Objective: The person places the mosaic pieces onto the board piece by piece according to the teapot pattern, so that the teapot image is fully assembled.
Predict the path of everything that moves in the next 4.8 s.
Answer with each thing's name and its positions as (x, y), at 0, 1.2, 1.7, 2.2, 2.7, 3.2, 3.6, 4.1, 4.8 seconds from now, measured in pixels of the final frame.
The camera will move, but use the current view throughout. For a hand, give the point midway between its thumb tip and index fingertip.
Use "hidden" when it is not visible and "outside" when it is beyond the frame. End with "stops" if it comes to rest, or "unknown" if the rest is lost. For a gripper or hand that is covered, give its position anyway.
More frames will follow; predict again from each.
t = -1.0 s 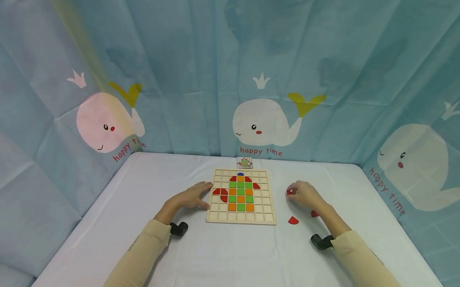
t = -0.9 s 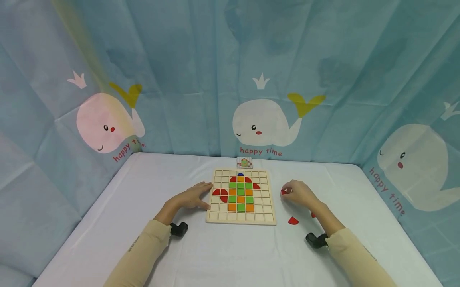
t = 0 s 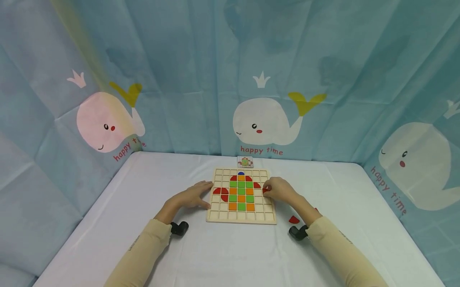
red quarter-circle mosaic piece: (316, 210) (316, 210) (316, 210) (316, 213) (315, 213) (317, 213) (317, 213) (317, 213) (305, 207)
right hand: (259, 194) (283, 191) (306, 206) (314, 217) (312, 213) (315, 215) (313, 217) (312, 218) (299, 212)

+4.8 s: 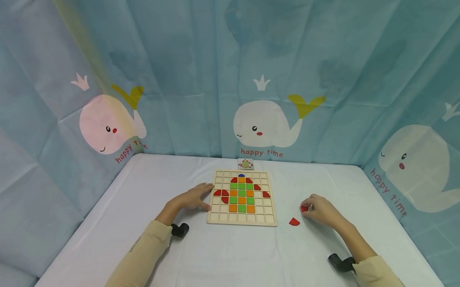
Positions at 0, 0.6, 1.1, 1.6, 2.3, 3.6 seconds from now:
red quarter-circle mosaic piece: (305, 209) (305, 210) (305, 211) (296, 204) (274, 196) (267, 201)
right hand: (300, 214) (300, 216) (300, 216) (291, 209) (268, 201) (271, 207)

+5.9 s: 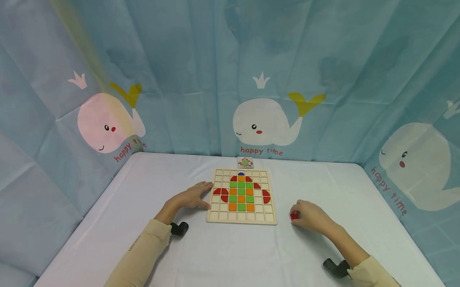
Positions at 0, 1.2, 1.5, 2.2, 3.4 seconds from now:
red quarter-circle mosaic piece: (294, 216) (285, 203) (279, 202) (265, 203) (259, 204)
right hand: (288, 223) (279, 208) (273, 207) (258, 210) (252, 212)

